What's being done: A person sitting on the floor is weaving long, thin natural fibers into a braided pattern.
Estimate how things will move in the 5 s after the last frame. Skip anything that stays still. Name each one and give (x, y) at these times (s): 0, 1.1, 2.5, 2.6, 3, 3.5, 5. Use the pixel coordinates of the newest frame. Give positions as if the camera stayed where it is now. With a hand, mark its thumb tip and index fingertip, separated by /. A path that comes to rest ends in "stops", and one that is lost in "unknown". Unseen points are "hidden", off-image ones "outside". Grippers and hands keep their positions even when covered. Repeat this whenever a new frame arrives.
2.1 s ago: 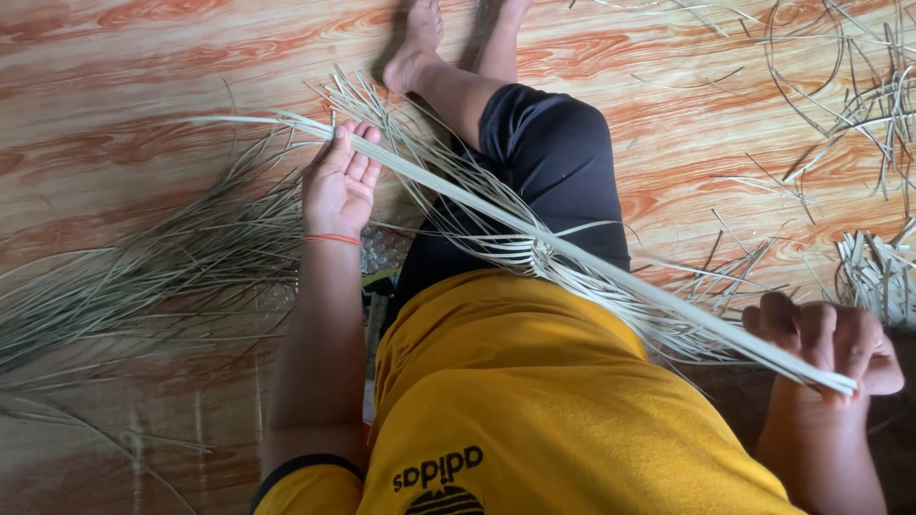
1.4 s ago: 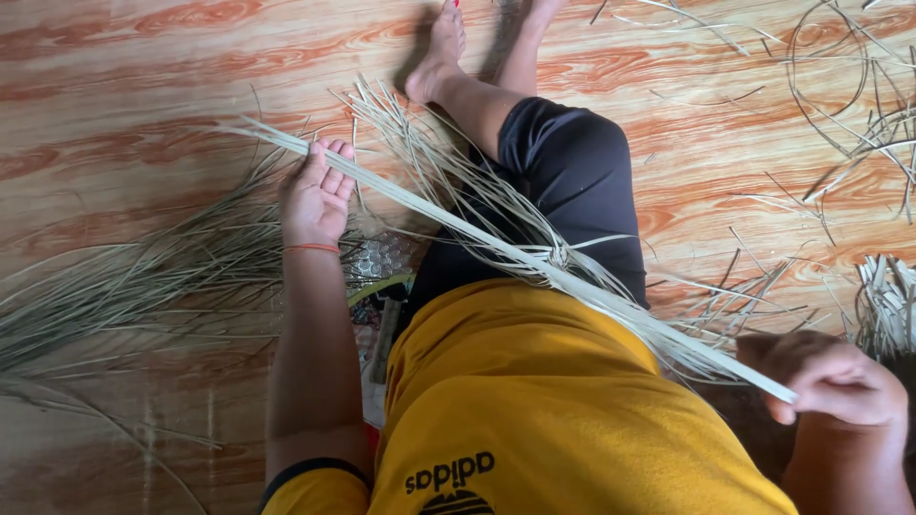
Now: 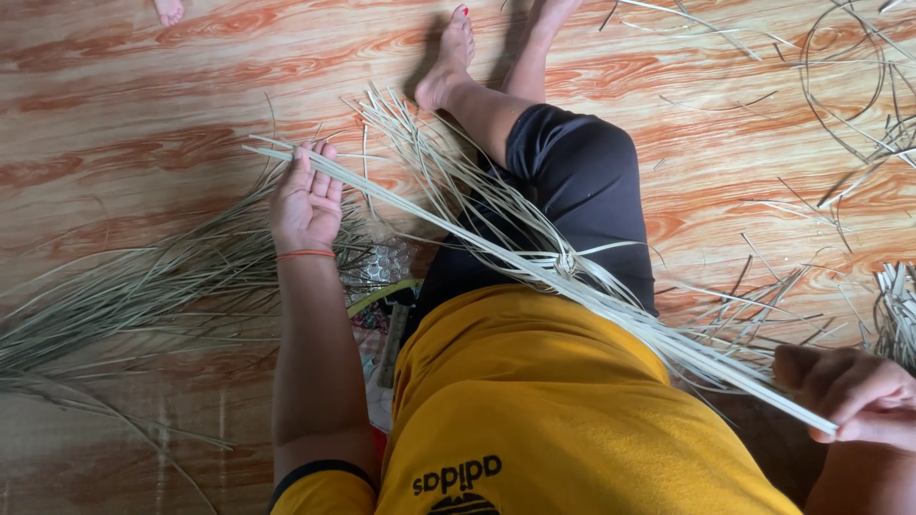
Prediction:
small bunch of long pale fiber strips: (544, 275) (534, 224) hidden hidden (767, 210) (730, 179) (730, 179)
single long pale fiber strip: hidden hidden hidden hidden hidden (665, 196) (684, 258)
left hand: (296, 156)/(308, 146) (342, 169)/(294, 135) (548, 236)/(554, 239) (547, 242)/(554, 244) (540, 251)/(542, 257) (547, 259)/(551, 261) (544, 266)/(543, 273)
right hand: (829, 430)/(830, 445) (720, 307)/(706, 307) unknown

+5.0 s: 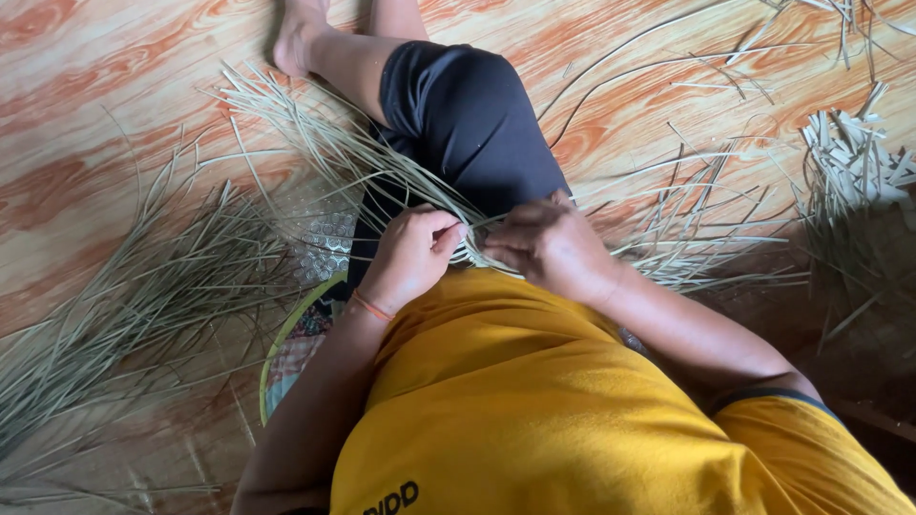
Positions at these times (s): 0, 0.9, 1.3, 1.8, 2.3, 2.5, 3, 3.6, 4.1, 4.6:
single long pale fiber strip: (601, 179) (586, 196) (587, 178) (583, 178) (578, 182) (579, 186) (579, 186) (580, 186) hidden hidden
right hand: (488, 253)/(492, 246) (498, 261)/(492, 257) (459, 224)/(453, 219) (465, 232)/(460, 221) (475, 259)/(474, 245) (477, 269)/(480, 257) (492, 265)/(485, 258) (492, 268)/(488, 262) (449, 206)/(459, 223) (455, 221)/(453, 212)

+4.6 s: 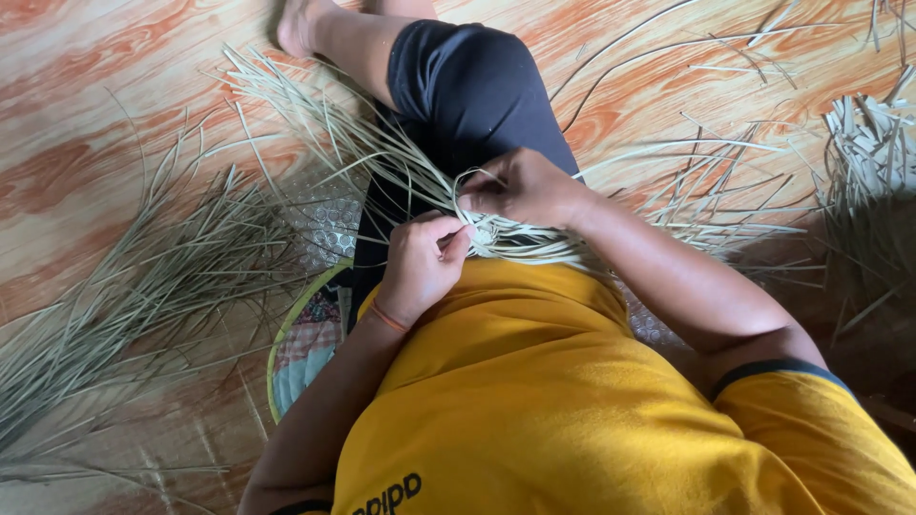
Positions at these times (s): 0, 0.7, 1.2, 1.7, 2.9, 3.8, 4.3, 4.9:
left hand: (469, 230)/(468, 234) (463, 225)/(470, 224) (452, 223)/(459, 226) (455, 224)/(460, 227) (460, 223)/(465, 214) (465, 218)/(467, 231) (471, 215)/(463, 239) (483, 221)/(468, 241)
right hand: (466, 206)/(464, 197) (494, 262)/(493, 253) (495, 242)/(496, 244) (496, 228)/(491, 228) (496, 236)/(501, 236) (536, 242)/(538, 240) (503, 238)/(506, 230) (490, 171)/(487, 187)

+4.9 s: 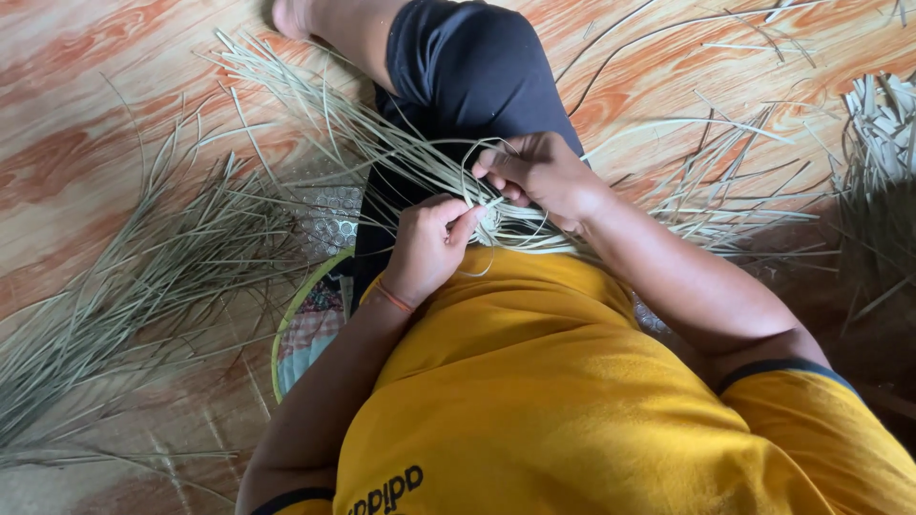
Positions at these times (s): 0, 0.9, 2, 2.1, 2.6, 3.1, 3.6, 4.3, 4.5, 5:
partly woven fiber braid with long loose ends: (487, 222) (485, 231) (479, 200) (480, 201) (476, 181) (481, 188) (479, 194) (480, 200) (481, 206) (477, 207)
left hand: (482, 211)/(467, 231) (469, 215)/(469, 239) (462, 189)/(460, 206) (465, 187)/(465, 203) (466, 175)/(463, 185) (475, 187)/(466, 205) (477, 189)/(457, 155) (364, 121)/(371, 143) (472, 188)/(452, 233) (472, 180)/(460, 227)
right hand: (488, 159)/(485, 176) (505, 248)/(507, 245) (470, 233)/(503, 193) (464, 238)/(501, 190) (596, 235)/(599, 212) (626, 273)/(635, 163) (542, 242)/(555, 203) (547, 232)/(555, 223) (546, 231)/(552, 222) (472, 236)/(476, 218)

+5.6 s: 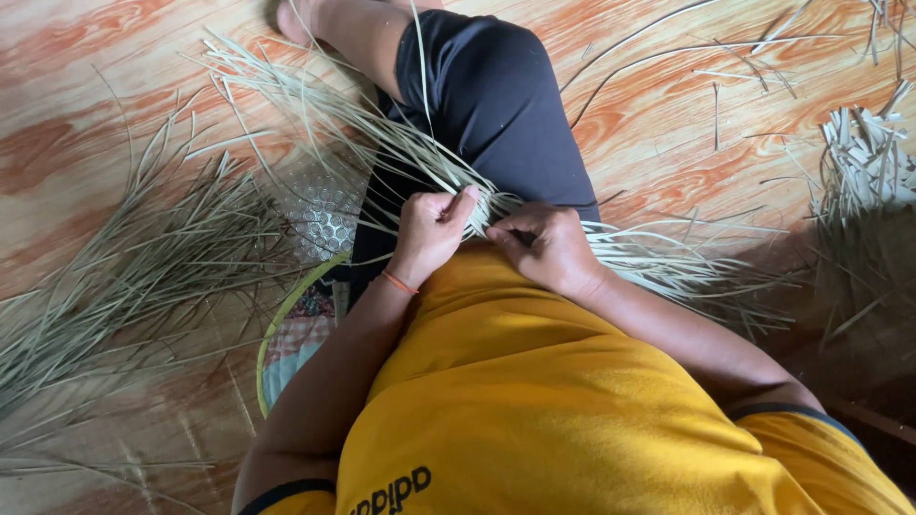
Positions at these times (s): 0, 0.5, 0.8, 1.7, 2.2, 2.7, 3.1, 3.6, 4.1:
partly woven fiber braid with long loose ends: (482, 215) (490, 220) (500, 223) (487, 218) (487, 218) (483, 223) (483, 222) (481, 227) (477, 231)
single long pale fiber strip: hidden hidden hidden (645, 32) (558, 108) (348, 85) (349, 76) (349, 65) (348, 66)
left hand: (468, 187)/(456, 237) (476, 196)/(453, 237) (484, 204)/(461, 242) (393, 173)/(408, 183) (517, 175)/(536, 131) (352, 229)/(339, 217) (468, 209)/(472, 205) (466, 219)/(469, 213) (459, 221)/(468, 222)
right hand: (497, 233)/(495, 235) (508, 247)/(510, 228) (524, 250)/(525, 244) (571, 163)/(564, 160) (538, 182)/(535, 173) (500, 207)/(496, 198) (492, 207)/(489, 195) (489, 209)/(485, 199) (457, 211)/(454, 201)

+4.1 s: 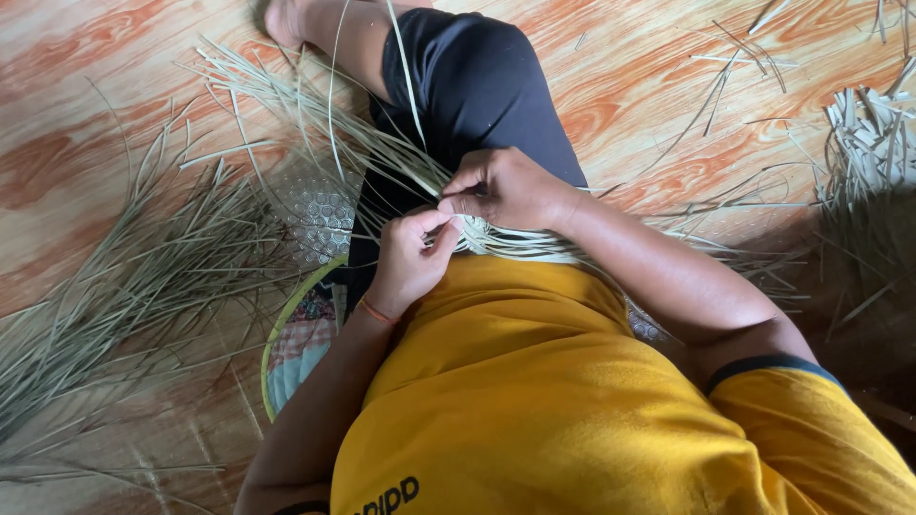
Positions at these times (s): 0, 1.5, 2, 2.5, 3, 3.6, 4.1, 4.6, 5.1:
left hand: (452, 222)/(461, 223) (457, 215)/(463, 225) (462, 211)/(465, 217) (458, 213)/(467, 223) (471, 214)/(477, 215) stops
right hand: (450, 213)/(447, 203) (490, 247)/(492, 235) (487, 240)/(486, 240) (492, 240)/(488, 242) (489, 196)/(493, 215) (499, 223)/(502, 210) (537, 238)/(534, 220) (723, 150)/(817, 135) (498, 245)/(492, 252)

